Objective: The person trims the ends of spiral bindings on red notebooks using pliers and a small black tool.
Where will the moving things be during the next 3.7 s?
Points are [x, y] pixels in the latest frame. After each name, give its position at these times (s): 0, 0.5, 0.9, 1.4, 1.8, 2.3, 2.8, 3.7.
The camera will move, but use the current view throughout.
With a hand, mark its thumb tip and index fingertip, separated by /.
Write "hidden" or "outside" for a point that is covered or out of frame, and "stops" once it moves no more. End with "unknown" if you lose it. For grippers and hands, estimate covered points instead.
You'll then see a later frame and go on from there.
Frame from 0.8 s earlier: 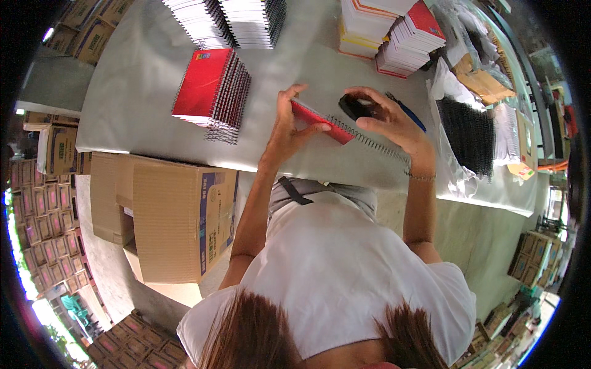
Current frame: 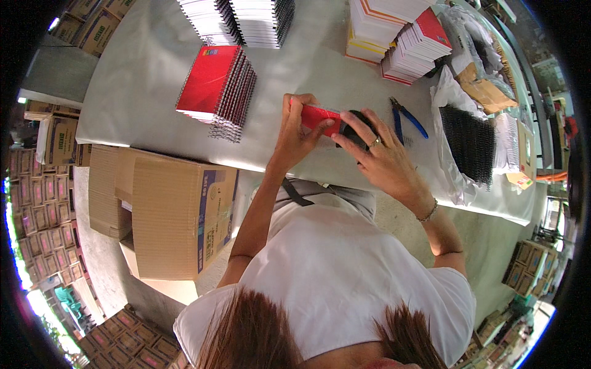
black spiral binding coil: [375, 148] [377, 150] [372, 149] [370, 140] [340, 115] [359, 120] [341, 116] [352, 119]
small black rubber tool: [356, 131] [370, 113] [357, 118] [376, 91] [359, 134] [379, 89] [372, 83] [372, 83]
right hand: [361, 154]/[336, 136] [401, 109]/[372, 110] [365, 125]/[360, 124] [369, 119]/[378, 107] [357, 165]/[366, 156] [367, 122]/[377, 110] [344, 125]/[341, 110] [341, 122]/[341, 113]

